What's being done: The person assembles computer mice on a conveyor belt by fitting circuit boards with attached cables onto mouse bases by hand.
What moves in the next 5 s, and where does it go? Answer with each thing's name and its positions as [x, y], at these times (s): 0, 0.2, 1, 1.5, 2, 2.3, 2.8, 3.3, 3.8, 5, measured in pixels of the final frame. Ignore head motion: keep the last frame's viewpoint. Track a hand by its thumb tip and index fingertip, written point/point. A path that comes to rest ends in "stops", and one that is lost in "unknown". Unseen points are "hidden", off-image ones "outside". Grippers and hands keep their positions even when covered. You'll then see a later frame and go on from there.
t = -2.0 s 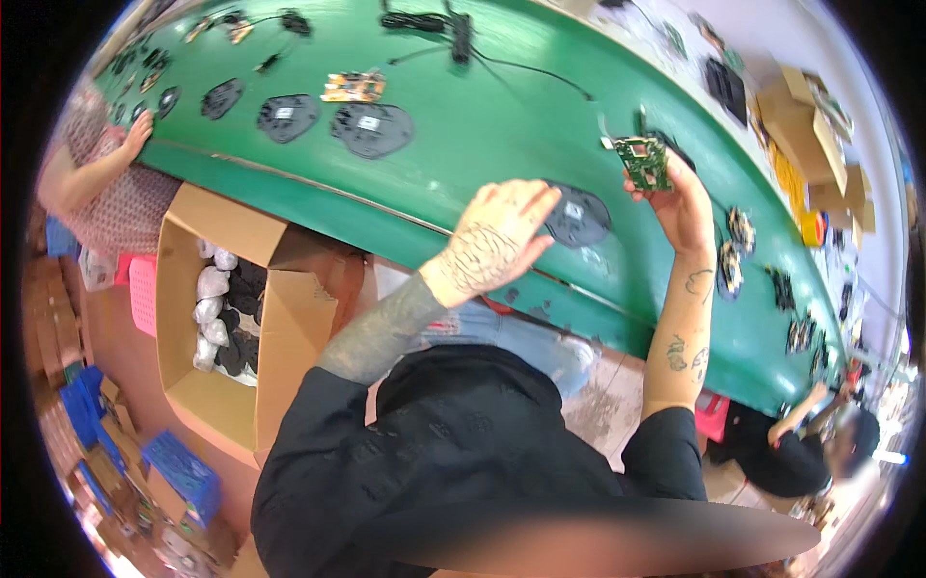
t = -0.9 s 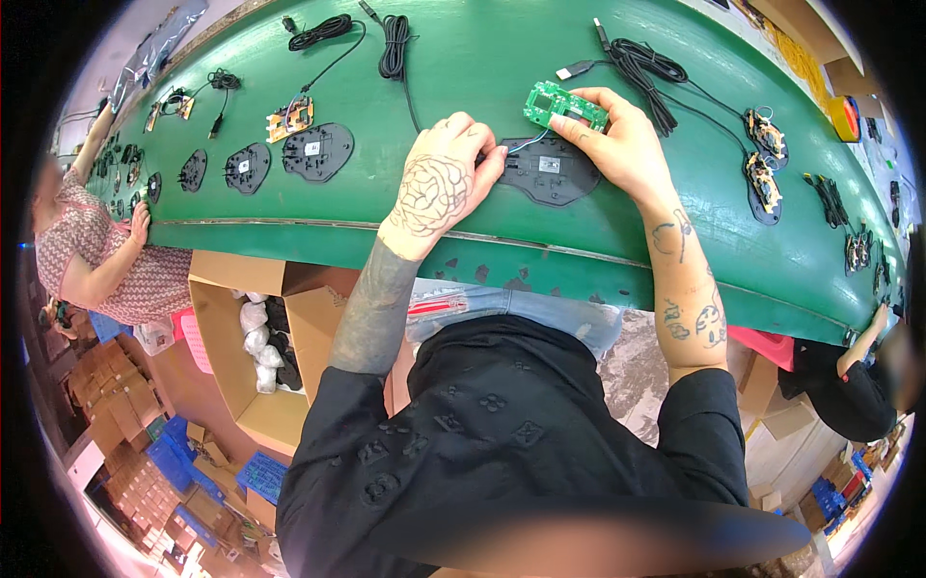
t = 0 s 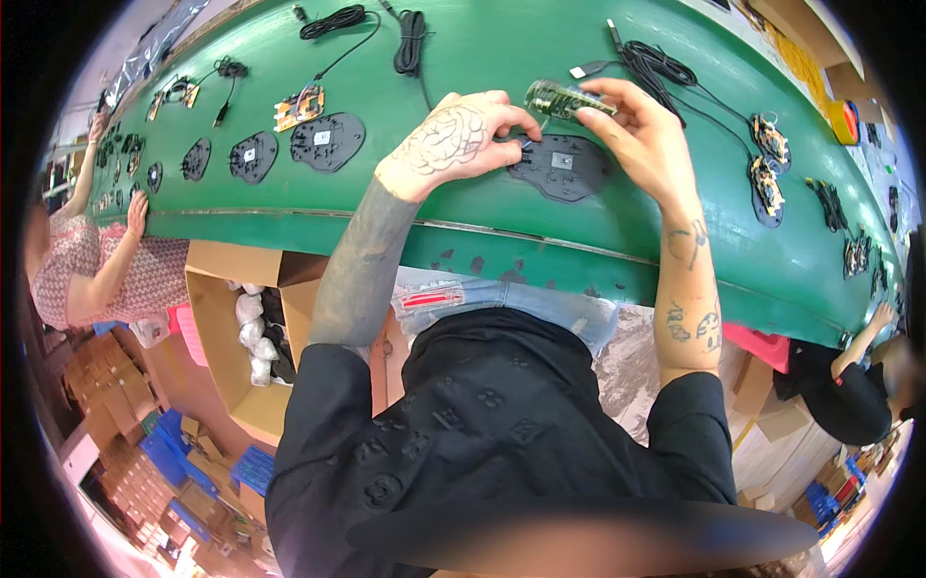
mouse circuit board with black USB cable: [567, 103] [565, 135] [557, 155] [555, 157] [558, 162] [556, 160] [558, 161] [560, 161] [563, 163] [569, 151]
left hand: [508, 144]/[534, 132] [505, 145]/[534, 130] [516, 173]/[523, 143] [528, 184]/[523, 147] [528, 179]/[538, 144] [534, 180]/[541, 145] [538, 180]/[537, 146] [540, 182]/[539, 143] [543, 187]/[540, 149] [536, 175]/[553, 147]
right hand: [579, 115]/[585, 86] [594, 152]/[591, 125] [593, 189]/[575, 172] [585, 187]/[580, 172] [584, 187]/[571, 159] [591, 191]/[568, 165] [592, 193]/[573, 168] [585, 173]/[588, 160] [590, 175]/[595, 163] [606, 141]/[612, 110]

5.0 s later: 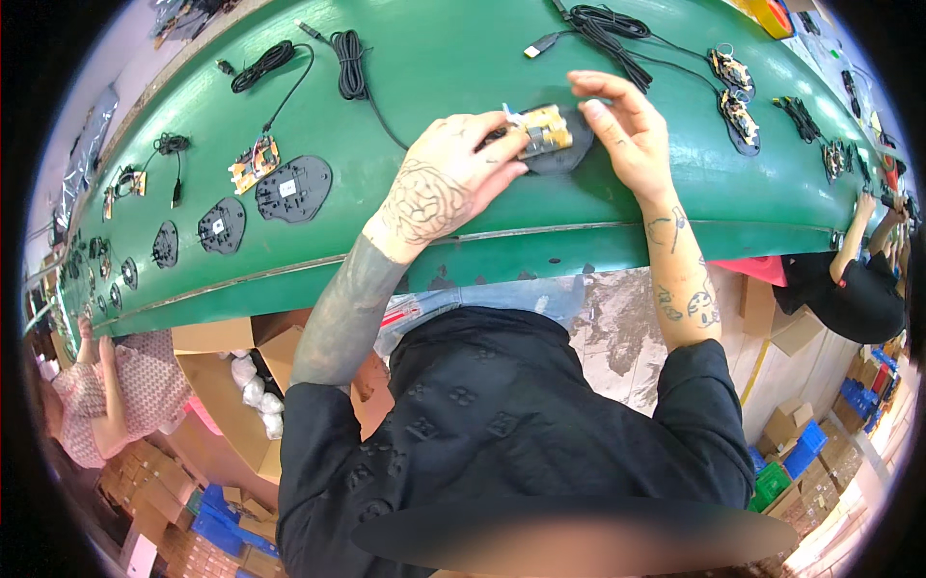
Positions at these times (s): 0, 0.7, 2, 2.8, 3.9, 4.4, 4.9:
mouse circuit board with black USB cable: [540, 131] hidden [489, 119] [471, 130] [458, 127] [603, 81] [596, 82]
black plastic mouse base: [553, 146] [485, 123] [506, 133] [487, 145] [465, 141] [611, 90] [610, 96]
black plastic mouse base: [294, 189] [294, 189] [294, 189] [294, 189] [294, 189] [294, 189] [342, 183]
left hand: [513, 164]/[523, 131] [441, 103]/[440, 117] [476, 149]/[484, 120] [423, 143]/[422, 133] [438, 129]/[424, 127] [361, 157]/[345, 139] [335, 209]/[309, 183]
right hand: [574, 112]/[572, 79] [512, 150]/[508, 125] [585, 83]/[597, 69] [513, 131]/[518, 120] [462, 155]/[452, 132] [586, 74]/[594, 60] [282, 132]/[294, 117]

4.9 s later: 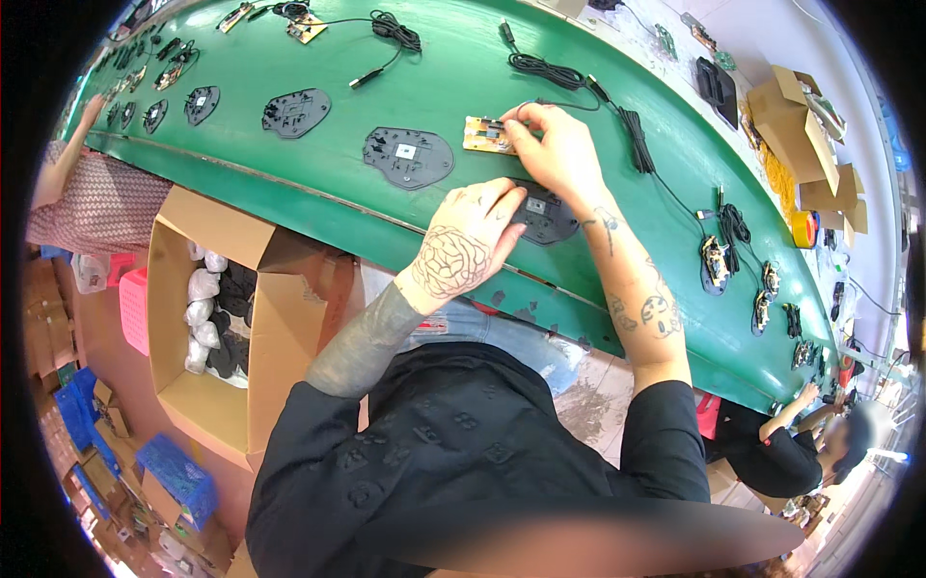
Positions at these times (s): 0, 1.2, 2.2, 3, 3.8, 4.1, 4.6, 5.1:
mouse circuit board with black USB cable: [492, 134] [635, 199] [594, 191] [589, 194] [554, 225] [554, 225] [558, 207] [559, 207]
black plastic mouse base: [538, 211] [553, 235] [552, 236] [552, 236] [555, 244] [556, 244] [559, 226] [558, 225]
left hand: [514, 225]/[518, 190] [544, 231]/[554, 220] [516, 215]/[506, 210] [514, 207]/[538, 203] [517, 232]/[536, 203] [527, 246]/[537, 206] [522, 214]/[532, 181] [508, 195]/[514, 188]
right hand: [510, 127]/[515, 122] [636, 197]/[628, 177] [574, 199]/[587, 185] [584, 209]/[593, 188] [566, 259]/[559, 240] [575, 264]/[561, 242] [576, 244]/[571, 220] [574, 225]/[579, 217]

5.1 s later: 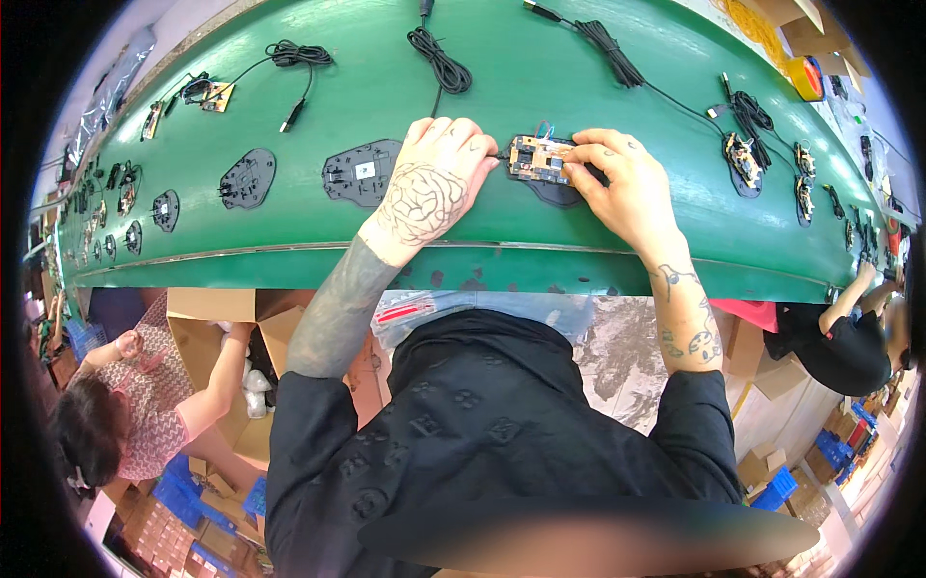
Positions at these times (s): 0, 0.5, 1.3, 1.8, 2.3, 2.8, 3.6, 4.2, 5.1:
mouse circuit board with black USB cable: [543, 160] [543, 159] [587, 113] [659, 119] stops
black plastic mouse base: [551, 176] [551, 176] [596, 124] [665, 132] stops
mouse circuit board with black USB cable: [217, 97] [217, 97] [217, 97] [202, 107] [338, 23] [369, 48] [439, 103] [417, 112] [408, 101]
left hand: [488, 161]/[490, 152] [477, 158]/[498, 142] [372, 110]/[357, 95] [478, 81]/[468, 69] [166, 46]/[179, 26] [175, 100]/[187, 75] [372, 151]/[357, 151] [364, 174]/[351, 175] [369, 170]/[363, 152]
right hand: [571, 166]/[574, 155] [569, 168]/[571, 157] [583, 132]/[579, 110] [494, 122]/[497, 97] [374, 69]/[386, 27] [373, 53]/[360, 41] [420, 111]/[427, 70] [400, 123]/[424, 84] [412, 113]/[421, 75]

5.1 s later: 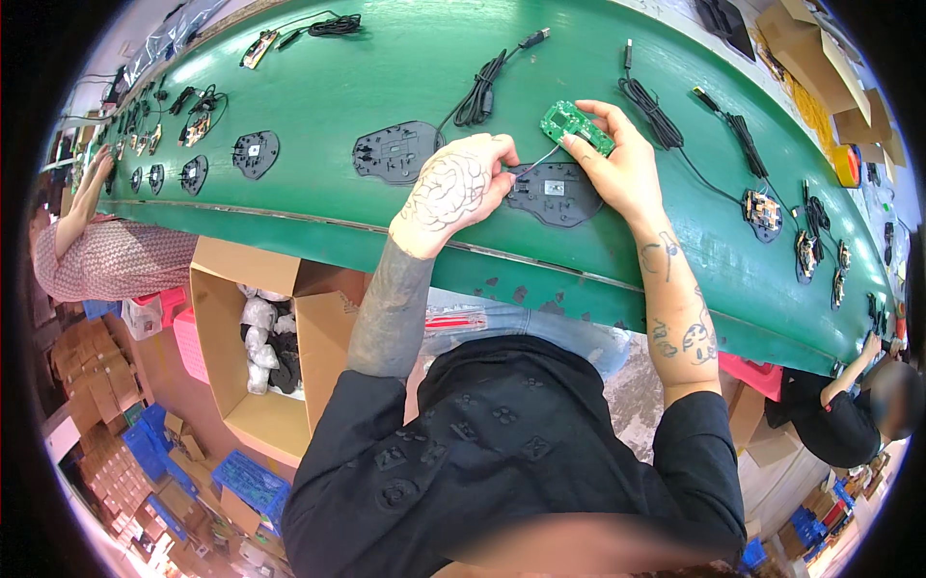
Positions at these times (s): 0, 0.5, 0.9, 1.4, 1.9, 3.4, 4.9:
mouse circuit board with black USB cable: [577, 130] [577, 136] [533, 183] [531, 190] [541, 183] [561, 182] [567, 183]
black plastic mouse base: [554, 192] [554, 192] [554, 192] [545, 203] [553, 199] [569, 200] [573, 197]
left hand: [510, 179]/[510, 159] [512, 175]/[535, 163] [512, 177]/[538, 160] [511, 189]/[531, 160] [525, 216]/[526, 167] [541, 204]/[545, 167] [506, 188]/[509, 176]
right hand: [567, 140]/[578, 106] [577, 144]/[577, 110] [566, 200]/[547, 181] [572, 212]/[548, 198] [593, 220]/[553, 201] [589, 217]/[577, 200] [590, 196]/[594, 186]

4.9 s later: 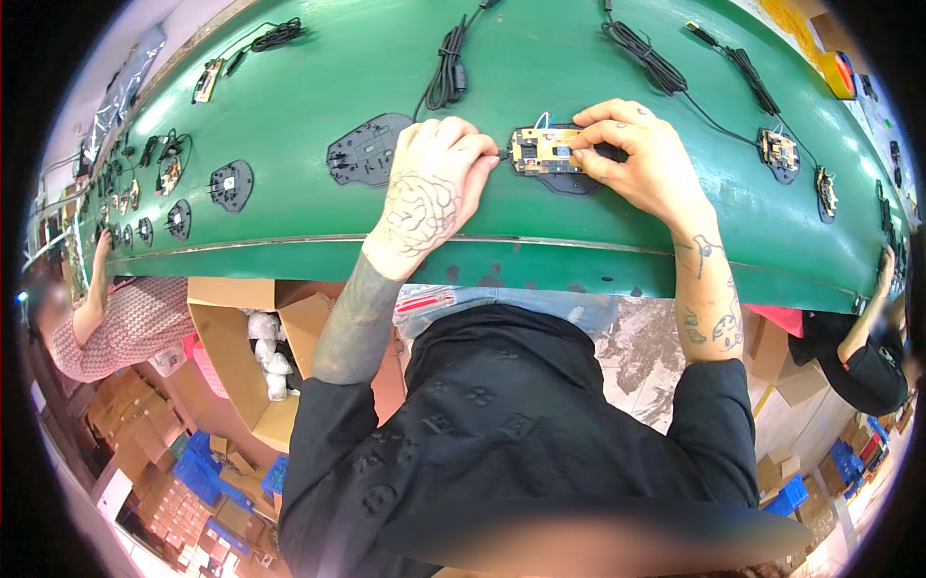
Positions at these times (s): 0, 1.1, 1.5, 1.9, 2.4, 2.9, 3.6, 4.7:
mouse circuit board with black USB cable: [548, 150] [546, 150] [525, 134] [655, 106] [653, 98] [668, 107] stops
black plastic mouse base: [558, 165] [556, 166] [535, 151] [662, 115] [658, 109] [680, 125] stops
mouse circuit board with black USB cable: [208, 81] [208, 81] [208, 81] [208, 81] [219, 76] [332, 93] [418, 88] [362, 67]
left hand: [487, 163]/[487, 149] [494, 148]/[497, 142] [500, 144]/[498, 138] [361, 84]/[346, 75] [228, 63]/[229, 58] [302, 78]/[331, 57] [349, 143]/[348, 131] [357, 123]/[348, 116]
right hand: [582, 156]/[584, 144] [577, 150]/[580, 139] [526, 169]/[519, 145] [637, 94]/[640, 79] [630, 83]/[638, 64] [381, 34]/[373, 26] [445, 79]/[457, 30] outside

